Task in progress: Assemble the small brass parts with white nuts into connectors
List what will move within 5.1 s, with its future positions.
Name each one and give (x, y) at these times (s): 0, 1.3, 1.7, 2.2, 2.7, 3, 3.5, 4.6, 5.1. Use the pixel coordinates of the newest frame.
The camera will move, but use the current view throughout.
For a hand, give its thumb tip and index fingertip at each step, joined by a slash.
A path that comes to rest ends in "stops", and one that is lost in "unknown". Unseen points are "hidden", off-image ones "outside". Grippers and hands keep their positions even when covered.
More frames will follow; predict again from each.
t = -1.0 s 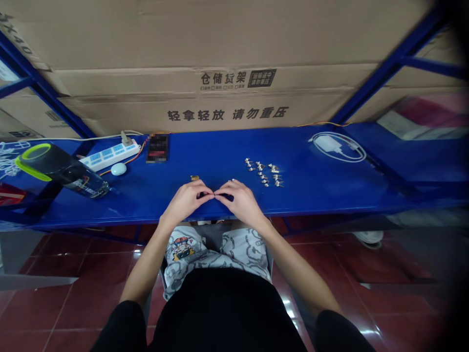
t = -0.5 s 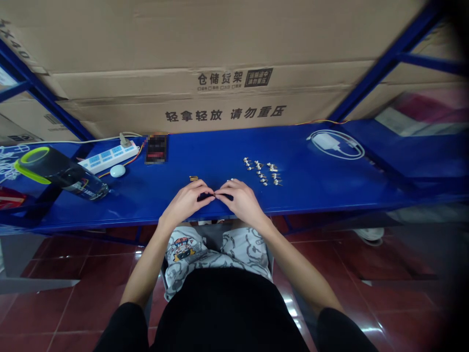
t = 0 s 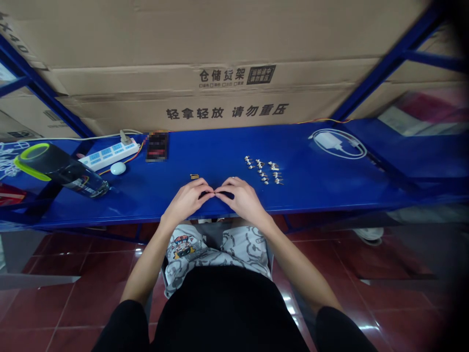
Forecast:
small brass connector pin: (214, 193) (197, 180) hidden hidden hidden hidden hidden hidden hidden
small brass connector with white nuts: (251, 167) (250, 169) (218, 187) (213, 193) (204, 190) (196, 181) (196, 180) hidden hidden
small brass connector with white nuts: (267, 182) (267, 182) (267, 182) (267, 182) (267, 182) (266, 183) (264, 184) (213, 196) (197, 183)
left hand: (214, 194)/(214, 194) (195, 182)/(195, 181) (209, 189)/(210, 187) (212, 193)/(213, 194) (201, 190)/(202, 191) (192, 183)/(194, 183) (194, 181)/(194, 180) (210, 196)/(212, 197) (194, 185)/(196, 185)
right hand: (217, 193)/(214, 193) (254, 168)/(252, 168) (222, 186)/(219, 187) (215, 193)/(212, 194) (226, 188)/(222, 188) (264, 173)/(257, 172) (267, 183)/(265, 185) (216, 195)/(214, 196) (247, 177)/(242, 177)

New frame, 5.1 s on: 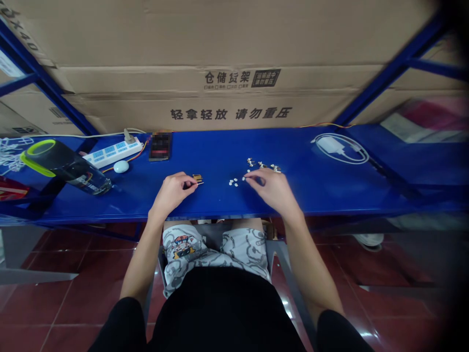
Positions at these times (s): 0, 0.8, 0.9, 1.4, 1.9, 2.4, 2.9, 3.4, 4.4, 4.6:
small brass connector with white nuts: (251, 164) (251, 164) (251, 164) (252, 164) (242, 173) (220, 190) (217, 191) (209, 191) (198, 182) hidden
small brass connector with white nuts: (250, 160) (250, 160) (250, 160) (250, 160) (250, 160) (250, 160) (250, 160) (250, 160) (224, 173) (216, 182)
left hand: (196, 185)/(198, 185) (198, 183)/(197, 183) (198, 183)/(198, 183) (199, 182)/(198, 182) (215, 185)/(216, 180) (218, 192)/(218, 190) (216, 191)/(215, 191) (204, 190)/(204, 191) (201, 183)/(202, 183) (205, 186)/(205, 185)
right hand: (249, 179)/(244, 179) (254, 182)/(250, 184) (249, 183)/(243, 183) (256, 165)/(252, 165) (246, 172)/(244, 175) (224, 188)/(222, 192) (221, 192)/(217, 191) (228, 190)/(224, 191) (226, 172)/(223, 174) (219, 180)/(216, 182)

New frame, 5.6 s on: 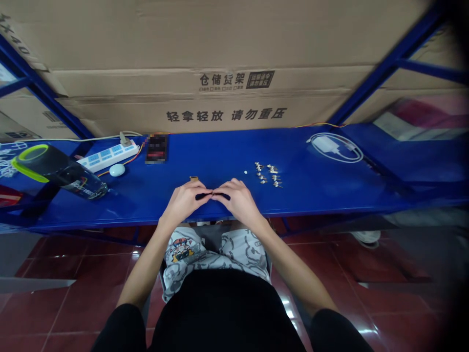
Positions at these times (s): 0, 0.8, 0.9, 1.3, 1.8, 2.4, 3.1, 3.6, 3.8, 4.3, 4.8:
small brass connector with white nuts: (212, 194) (212, 194) (212, 194) (212, 194) (211, 195) (194, 185) hidden hidden hidden hidden hidden
small brass connector with white nuts: (263, 181) (263, 181) (263, 181) (263, 181) (263, 181) (263, 181) (263, 181) (222, 197) (214, 197) stops
left hand: (211, 195)/(213, 193) (210, 195)/(212, 194) (210, 195)/(211, 194) (208, 195)/(209, 194) (208, 195)/(208, 194) (191, 186)/(193, 187) (201, 187)/(201, 187) (219, 198)/(219, 195) (214, 197)/(215, 196) (212, 198)/(213, 197) (212, 199)/(211, 199)
right hand: (212, 194)/(211, 194) (214, 195)/(212, 195) (214, 195)/(212, 195) (217, 197)/(214, 196) (216, 195)/(213, 197) (275, 167)/(269, 165) (264, 181)/(258, 178) (227, 199)/(221, 200) (216, 199)/(212, 200) (216, 197)/(211, 198) (215, 200)/(212, 202)

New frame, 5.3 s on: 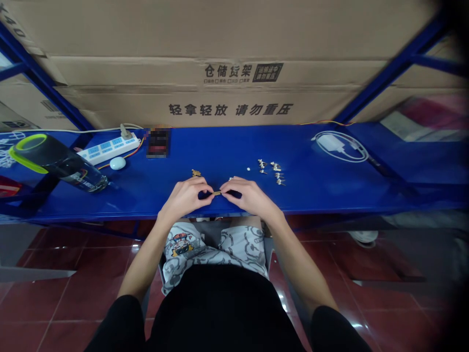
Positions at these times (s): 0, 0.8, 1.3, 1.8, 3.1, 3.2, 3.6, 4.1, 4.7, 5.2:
small brass connector with white nuts: (216, 194) (198, 181) (199, 181) (200, 179) hidden hidden hidden hidden hidden hidden
small brass connector with white nuts: (262, 171) (262, 171) (264, 170) (262, 175) (215, 193) stops
left hand: (213, 193)/(211, 194) (195, 182)/(194, 181) (196, 181)/(199, 178) (197, 179)/(199, 178) (214, 195)/(214, 193) stops
right hand: (225, 193)/(220, 196) (267, 168)/(261, 164) (265, 170)/(263, 168) (261, 174)/(261, 175) (217, 194)/(212, 193) stops

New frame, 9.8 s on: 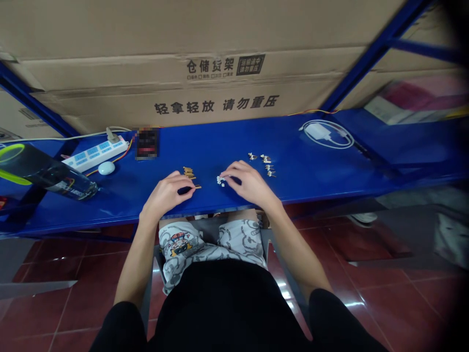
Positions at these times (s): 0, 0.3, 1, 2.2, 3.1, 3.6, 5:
small brass connector with white nuts: (271, 174) (260, 175) (238, 177) (207, 195) (196, 188) (193, 181) hidden
left hand: (195, 189)/(197, 191) (191, 184)/(194, 186) (190, 180)/(192, 181) (203, 193)/(206, 197) (192, 187)/(194, 190) (190, 182)/(191, 184) (194, 180)/(198, 179)
right hand: (229, 175)/(221, 178) (259, 159)/(252, 155) (241, 174)/(240, 177) (208, 193)/(207, 196) (221, 185)/(216, 186) (219, 177)/(216, 178) (254, 156)/(248, 154)

